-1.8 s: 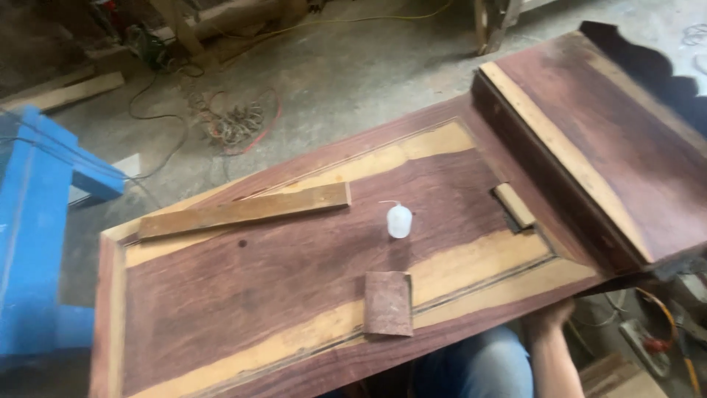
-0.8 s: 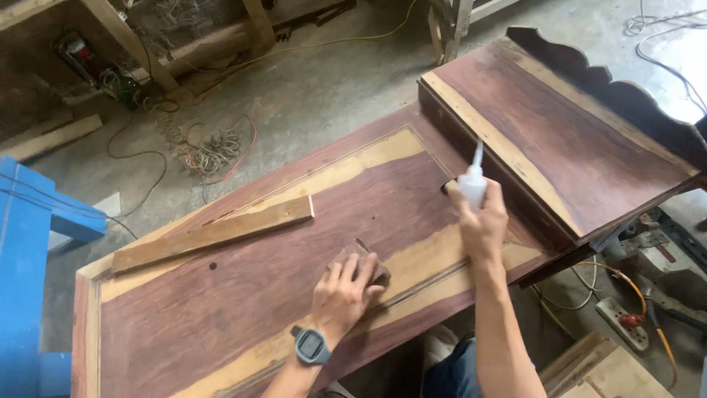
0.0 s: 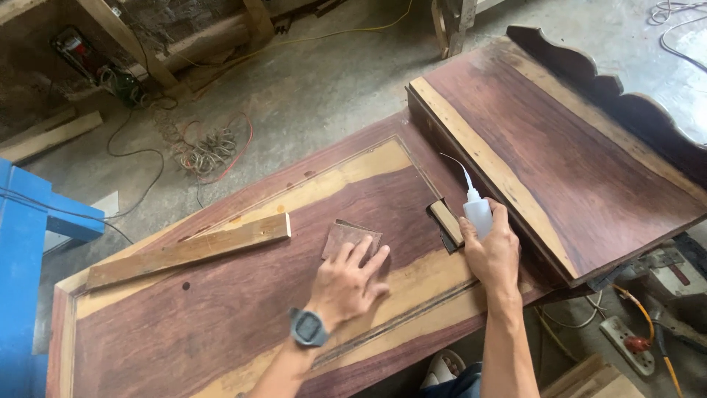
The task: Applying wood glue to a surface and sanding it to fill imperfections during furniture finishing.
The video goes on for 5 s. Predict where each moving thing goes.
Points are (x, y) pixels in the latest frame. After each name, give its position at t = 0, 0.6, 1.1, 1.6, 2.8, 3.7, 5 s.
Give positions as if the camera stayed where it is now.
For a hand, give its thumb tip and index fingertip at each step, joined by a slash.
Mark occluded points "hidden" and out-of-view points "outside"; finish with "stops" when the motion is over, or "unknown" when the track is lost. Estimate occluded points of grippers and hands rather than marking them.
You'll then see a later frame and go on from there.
white plastic glue bottle: (477, 216) (471, 213) (466, 208) stops
folded brown sandpaper: (350, 245) (379, 207) (383, 197) (381, 196) (386, 193) stops
left hand: (383, 284)/(386, 250) (391, 212)/(394, 200) (391, 207)/(395, 200) (388, 203)/(401, 190) stops
right hand: (461, 221)/(485, 201) (460, 215)/(479, 198) (453, 214)/(476, 197) stops

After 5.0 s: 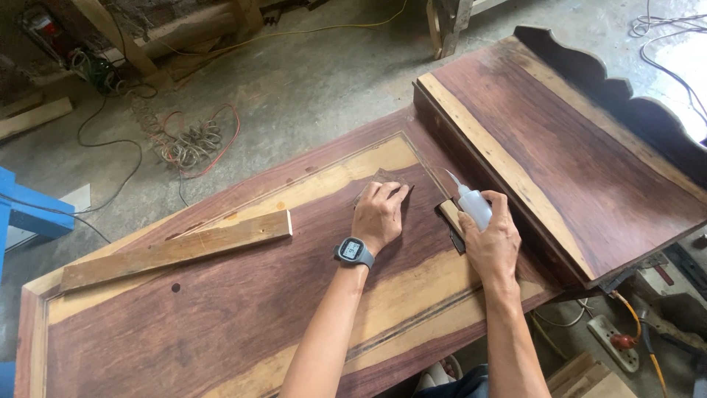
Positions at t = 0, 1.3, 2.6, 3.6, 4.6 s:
white plastic glue bottle: (474, 207) (472, 207) (507, 216) (524, 221) (527, 222)
folded brown sandpaper: (383, 191) (383, 191) (390, 194) (391, 182) (399, 167)
left hand: (395, 203)/(406, 189) (394, 202)/(405, 190) (401, 208)/(420, 188) (398, 195)/(415, 178) (406, 182)/(415, 172)
right hand: (461, 217)/(483, 196) (459, 218)/(480, 196) (491, 216)/(522, 202) (509, 222)/(536, 210) (517, 224)/(541, 213)

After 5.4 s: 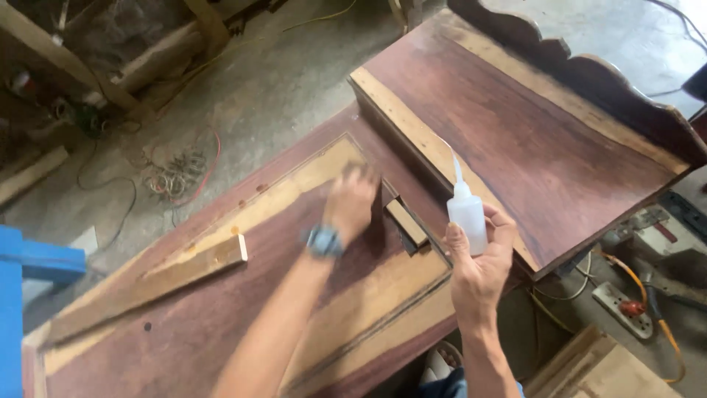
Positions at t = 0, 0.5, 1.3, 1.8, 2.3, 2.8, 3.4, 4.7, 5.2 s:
folded brown sandpaper: (356, 180) (344, 182) (350, 180) (355, 153) (353, 158) (348, 200) (355, 169) (347, 187) (338, 222)
left hand: (360, 195)/(376, 177) (362, 193)/(371, 174) (367, 185)/(372, 170) (377, 169)/(377, 164) (373, 172)/(377, 159) (352, 208)/(376, 186) (370, 181)/(376, 165) (377, 197)/(376, 190) (347, 236)/(368, 212)

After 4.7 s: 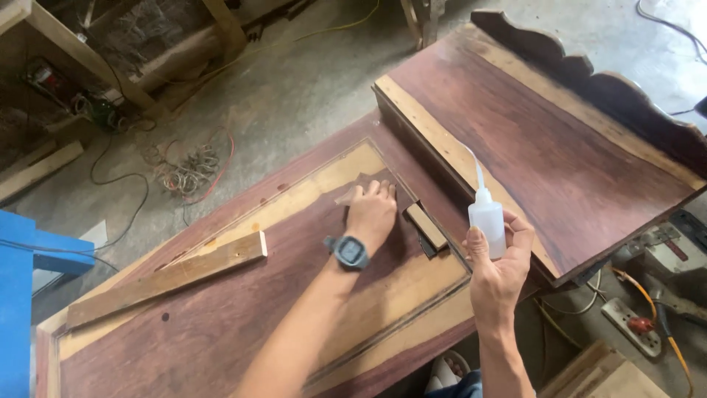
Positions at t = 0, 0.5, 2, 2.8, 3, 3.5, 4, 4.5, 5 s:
white plastic glue bottle: (486, 227) (482, 230) (408, 168) (395, 173) (361, 197) (329, 211) (305, 214) (299, 220) (292, 207)
folded brown sandpaper: (363, 191) (343, 229) (273, 234) (217, 240) (250, 246) (257, 260) (204, 264) (286, 177) (355, 194)
left hand: (392, 202)/(391, 195) (363, 238)/(385, 216) (356, 234)/(369, 224) (316, 223)/(323, 208) (301, 216)/(303, 215) (326, 216)/(323, 197) (313, 214)/(299, 208) (314, 210)/(297, 209) (302, 208)/(293, 195)
right hand: (472, 228)/(496, 216) (470, 231)/(492, 217) (403, 179)/(416, 159) (387, 186)/(398, 158) (364, 211)/(366, 182) (342, 245)/(340, 210) (337, 269)/(322, 232) (392, 166)/(389, 148) (404, 200)/(384, 180)

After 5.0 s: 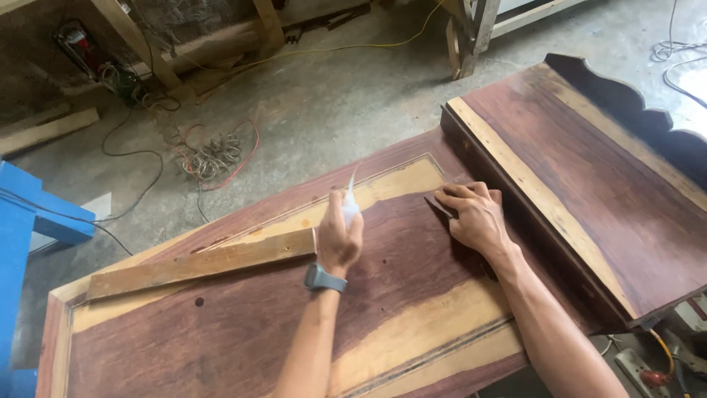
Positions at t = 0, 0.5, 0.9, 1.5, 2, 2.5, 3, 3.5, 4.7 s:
white plastic glue bottle: (349, 210) (344, 210) (343, 207) (342, 206) (341, 200) (371, 213) (392, 230) (376, 232) (370, 231)
folded brown sandpaper: (449, 207) (416, 173) (393, 173) (381, 229) (381, 189) (367, 232) stops
small wooden sanding block: (472, 255) (472, 255) (472, 255) (472, 255) (472, 255) (484, 254) (440, 245) (448, 197) (443, 204)
left hand: (360, 212)/(352, 198) (358, 205)/(344, 184) (356, 204)/(341, 183) (358, 204)/(342, 184) (357, 202)/(340, 183) (384, 215)/(381, 190) (410, 237)/(403, 221) (394, 239)/(388, 229) (386, 230)/(376, 221)
right hand: (454, 220)/(436, 197) (425, 192)/(417, 181) (422, 186)/(409, 174) (429, 241)/(414, 219) (415, 213)/(400, 198) (495, 277)/(502, 241) (450, 255)/(441, 226) (462, 219)/(453, 194) (462, 227)/(446, 195)

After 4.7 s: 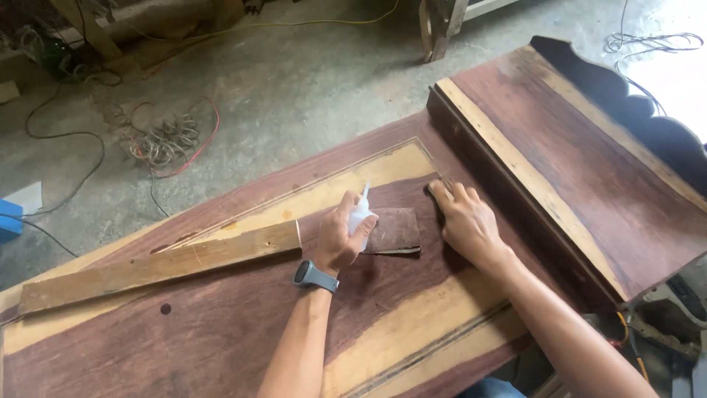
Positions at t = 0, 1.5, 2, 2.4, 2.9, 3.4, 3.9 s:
white plastic glue bottle: (360, 221) (344, 219) (342, 217) (342, 218) (341, 220) (342, 216) (344, 215)
small wooden sanding block: (437, 192) (396, 170) (396, 195) (396, 189) (409, 163) (392, 197) (409, 156)
left hand: (377, 220)/(366, 210) (359, 210)/(349, 201) (357, 208)/(348, 201) stops
right hand: (450, 215)/(434, 182) (405, 200)/(394, 166) (404, 208)/(395, 184) (404, 200)/(398, 173) (412, 187)/(402, 161) (406, 207)/(390, 182) (408, 176)/(399, 152)

